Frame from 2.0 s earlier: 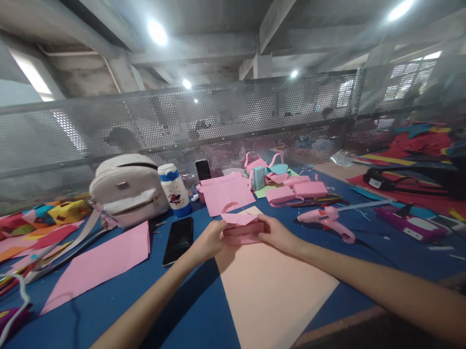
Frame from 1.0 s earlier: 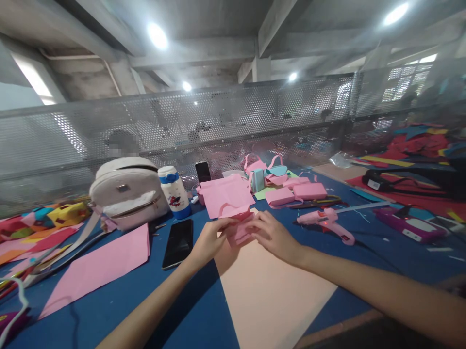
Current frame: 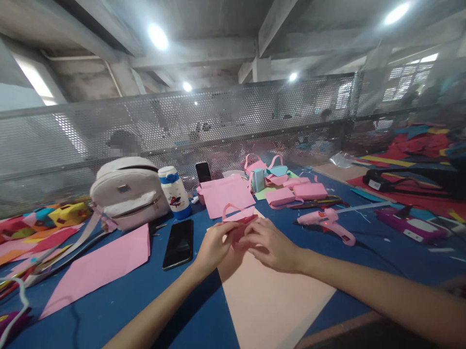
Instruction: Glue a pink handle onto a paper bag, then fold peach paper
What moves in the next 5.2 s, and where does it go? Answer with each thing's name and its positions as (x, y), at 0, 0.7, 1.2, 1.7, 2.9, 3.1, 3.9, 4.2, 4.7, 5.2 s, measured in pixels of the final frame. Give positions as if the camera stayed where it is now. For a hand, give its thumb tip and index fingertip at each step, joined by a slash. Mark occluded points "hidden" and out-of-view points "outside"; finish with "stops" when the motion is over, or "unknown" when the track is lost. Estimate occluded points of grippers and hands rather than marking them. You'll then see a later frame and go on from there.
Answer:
small pink paper bag with handle: (241, 230) (242, 228) (242, 230) (243, 231) (250, 244) (249, 226) (244, 226) stops
left hand: (235, 231)/(245, 227) (231, 227)/(240, 223) (230, 226)/(240, 223) (233, 231)/(243, 228) (232, 226)/(239, 218) (242, 232)/(224, 206) (248, 241)/(227, 207) (247, 240)/(229, 207) stops
right hand: (249, 249)/(239, 246) (262, 229)/(246, 225) (261, 228)/(246, 225) (254, 236)/(246, 234) (251, 226)/(242, 218) (258, 217)/(249, 208) (250, 234)/(241, 215) (250, 235)/(241, 214) (251, 237)/(245, 210) (252, 231)/(243, 212)

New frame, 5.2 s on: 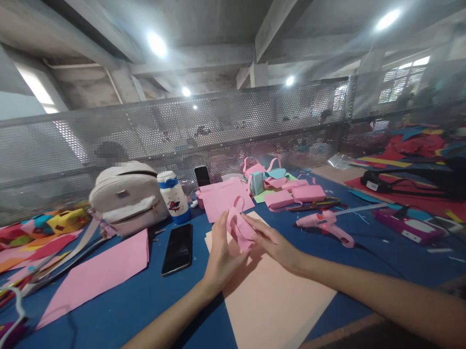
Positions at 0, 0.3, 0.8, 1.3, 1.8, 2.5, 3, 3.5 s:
small pink paper bag with handle: (242, 230) (241, 226) (239, 234) (240, 236) (239, 239) (239, 238) (239, 238) (246, 238)
left hand: (248, 245)/(230, 212) (246, 238)/(220, 207) (238, 229)/(231, 215) (240, 231)/(232, 215) (239, 231)/(235, 226) (237, 229)/(235, 224) (237, 230)/(235, 224) (243, 235)/(240, 224)
right hand: (251, 235)/(241, 215) (251, 232)/(243, 213) (250, 236)/(240, 220) (249, 236)/(238, 222) (249, 240)/(240, 223) (250, 235)/(239, 225) (251, 236)/(241, 223) (259, 217)/(254, 199)

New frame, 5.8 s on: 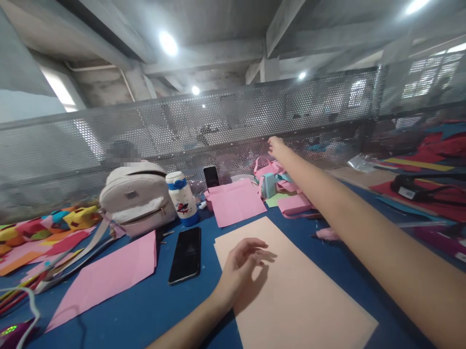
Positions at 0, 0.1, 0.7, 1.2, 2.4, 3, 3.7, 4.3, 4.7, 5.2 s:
small pink paper bag with handle: (277, 167) (286, 166) stops
peach paper sheet: (285, 289) (285, 289) (285, 289) (285, 289) (286, 296) (276, 297) (262, 290) (260, 282) (262, 283) (258, 274)
left hand: (263, 250)/(267, 247) (264, 251)/(268, 249) (273, 271)/(285, 277) (271, 276)/(285, 281) (245, 240)/(248, 239) (216, 222)/(215, 219) (205, 217)/(206, 216) (231, 231)/(236, 229) (224, 224)/(242, 227) (223, 227)/(231, 224)

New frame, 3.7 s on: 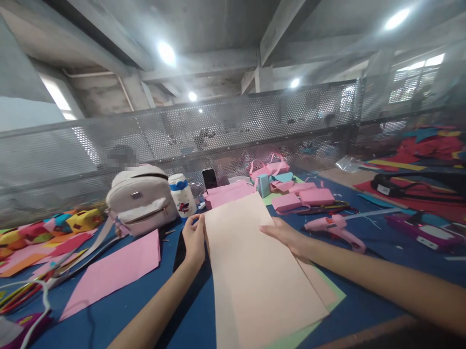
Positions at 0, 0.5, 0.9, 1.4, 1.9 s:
peach paper sheet: (255, 269) (253, 263) (255, 263) (251, 257) (248, 242)
left hand: (205, 214)/(206, 213) (229, 226)/(233, 224) (223, 220)/(238, 222) (221, 222)/(229, 220) (232, 242)/(230, 217)
right hand: (258, 227)/(251, 225) (263, 237)/(251, 215) (257, 271)/(241, 238) (267, 242)/(252, 216) (267, 223)/(257, 212)

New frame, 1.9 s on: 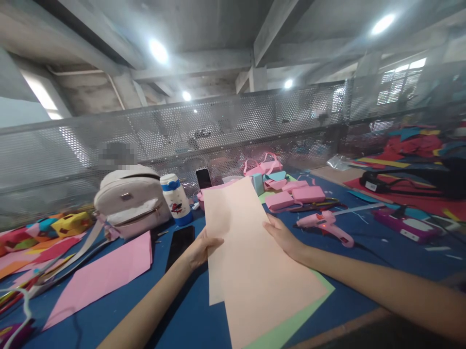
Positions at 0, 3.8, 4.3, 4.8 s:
peach paper sheet: (240, 240) (266, 281) (262, 285) (267, 276)
right hand: (259, 221)/(250, 211) (287, 272)/(268, 267) (285, 274)/(292, 278) (289, 277)/(270, 271)

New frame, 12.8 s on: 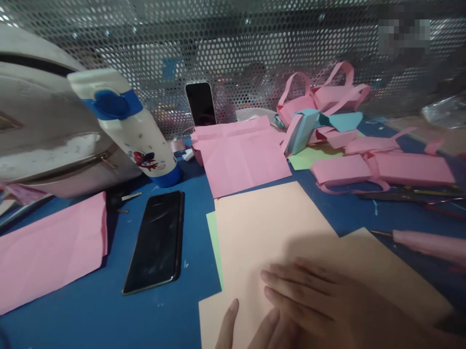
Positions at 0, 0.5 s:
peach paper sheet: (320, 312) outside
right hand: (296, 331)/(264, 298) (319, 340)/(269, 298)

